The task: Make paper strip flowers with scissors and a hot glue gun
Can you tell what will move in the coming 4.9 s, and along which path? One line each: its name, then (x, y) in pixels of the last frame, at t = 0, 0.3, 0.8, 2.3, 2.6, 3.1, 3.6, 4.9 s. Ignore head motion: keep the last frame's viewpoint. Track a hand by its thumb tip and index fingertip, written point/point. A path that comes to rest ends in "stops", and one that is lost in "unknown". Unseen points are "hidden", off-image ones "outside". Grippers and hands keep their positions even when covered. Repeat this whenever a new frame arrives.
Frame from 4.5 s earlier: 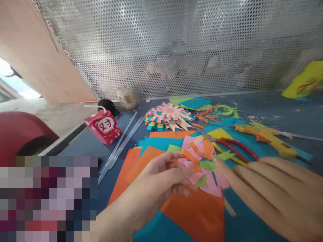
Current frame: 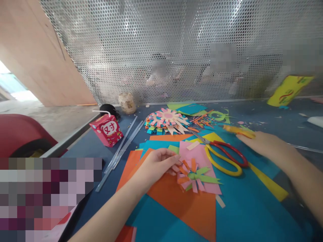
yellow hot glue gun: hidden (234, 118) (226, 128) (227, 127) (226, 127) (226, 129) (226, 128) (245, 134)
left hand: (183, 155)/(178, 160) (177, 153)/(178, 155) (175, 151)/(177, 147) (172, 148)/(174, 146) (171, 147)/(173, 144) (172, 148)/(174, 146) (172, 150)/(174, 147) (171, 147)/(173, 147)

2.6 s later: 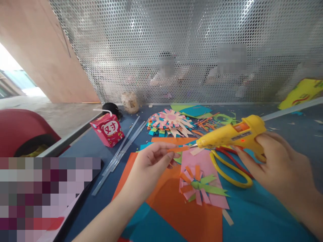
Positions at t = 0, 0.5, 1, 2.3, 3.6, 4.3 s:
multicolored paper strip flower: (196, 184) (196, 184) (196, 184) (196, 184) (213, 169) (195, 182)
yellow hot glue gun: (236, 133) (236, 135) (236, 134) (254, 141) (260, 146) (260, 146)
orange paper strip: (180, 150) (179, 151) (181, 153) (184, 152) (165, 144) (166, 144)
left hand: (174, 152)/(176, 149) (175, 153)/(177, 151) (176, 156)/(177, 151) (175, 152)/(176, 153) (166, 146)/(166, 147) (170, 147)/(169, 149)
right hand: (239, 147)/(245, 144) (239, 149)/(249, 151) (234, 150)/(249, 149) (249, 139)/(267, 141) (221, 155)/(211, 167) (202, 181)/(200, 176)

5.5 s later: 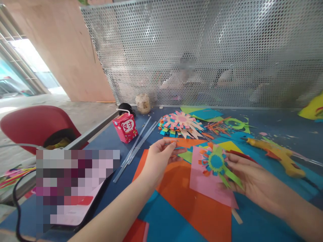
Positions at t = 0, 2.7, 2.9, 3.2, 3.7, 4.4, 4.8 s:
multicolored paper strip flower: (216, 161) hidden (227, 173) (220, 177) (216, 183) (218, 181) (219, 180)
orange paper strip: (181, 145) hidden (244, 193) (218, 166) (211, 170) (212, 167) (210, 158)

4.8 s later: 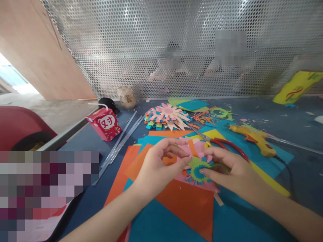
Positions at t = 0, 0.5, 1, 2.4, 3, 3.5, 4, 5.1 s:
multicolored paper strip flower: (199, 171) (200, 162) (204, 174) (183, 147) (180, 146) (179, 144) (176, 140) (175, 142)
yellow hot glue gun: (253, 136) (253, 136) (253, 136) (253, 136) (253, 136) (246, 129) (223, 125) (198, 141)
orange paper strip: (192, 149) (194, 172) (197, 207) (188, 167) (186, 164) (186, 160) (184, 157) (182, 158)
left hand: (191, 158)/(186, 147) (181, 144)/(181, 145) (202, 183)/(199, 163) (183, 151)/(176, 151) (181, 150)/(174, 149) (176, 149)/(171, 147) (172, 147)/(167, 143) (173, 147)/(170, 144)
right hand: (200, 169)/(198, 158) (210, 164)/(204, 163) (228, 194)/(204, 193) (216, 148)/(221, 146) (253, 125)/(253, 128) (244, 131)/(252, 138) (229, 137)/(249, 138) (224, 144)/(224, 131)

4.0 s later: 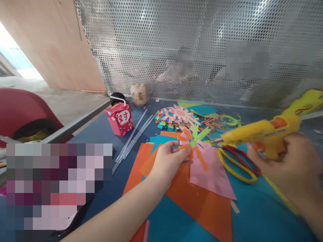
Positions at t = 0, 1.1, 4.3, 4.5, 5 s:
multicolored paper strip flower: (193, 143) (193, 144) (187, 134) (188, 137) (196, 144)
yellow hot glue gun: (262, 132) (239, 145) hidden (276, 147) (276, 147)
orange paper strip: (201, 159) (200, 161) (197, 148) (198, 152) (207, 161)
left hand: (189, 148)/(184, 144) (190, 148)/(186, 146) (182, 139)/(180, 140) (184, 141)/(181, 142) (196, 148)/(189, 146)
right hand: (249, 145)/(270, 148) (242, 151)/(247, 139) unknown

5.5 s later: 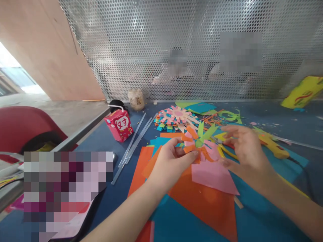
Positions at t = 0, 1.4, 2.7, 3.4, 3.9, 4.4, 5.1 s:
multicolored paper strip flower: (199, 143) (202, 145) (214, 160) (213, 166) (195, 148) (189, 146) (183, 143)
yellow hot glue gun: (267, 143) (267, 143) (267, 143) (267, 143) (267, 143) (256, 135) hidden
orange paper strip: (207, 155) (205, 157) (209, 183) (209, 196) (200, 167) (193, 162) (187, 159)
left hand: (200, 150)/(196, 144) (197, 149)/(191, 145) (188, 144)/(186, 142) (201, 154)/(202, 149) (188, 144)/(184, 138) (184, 143)/(181, 139) (177, 141)/(175, 138)
right hand: (216, 157)/(226, 131) (225, 144)/(237, 124) (240, 181)/(221, 174) (229, 171)/(219, 167) unknown

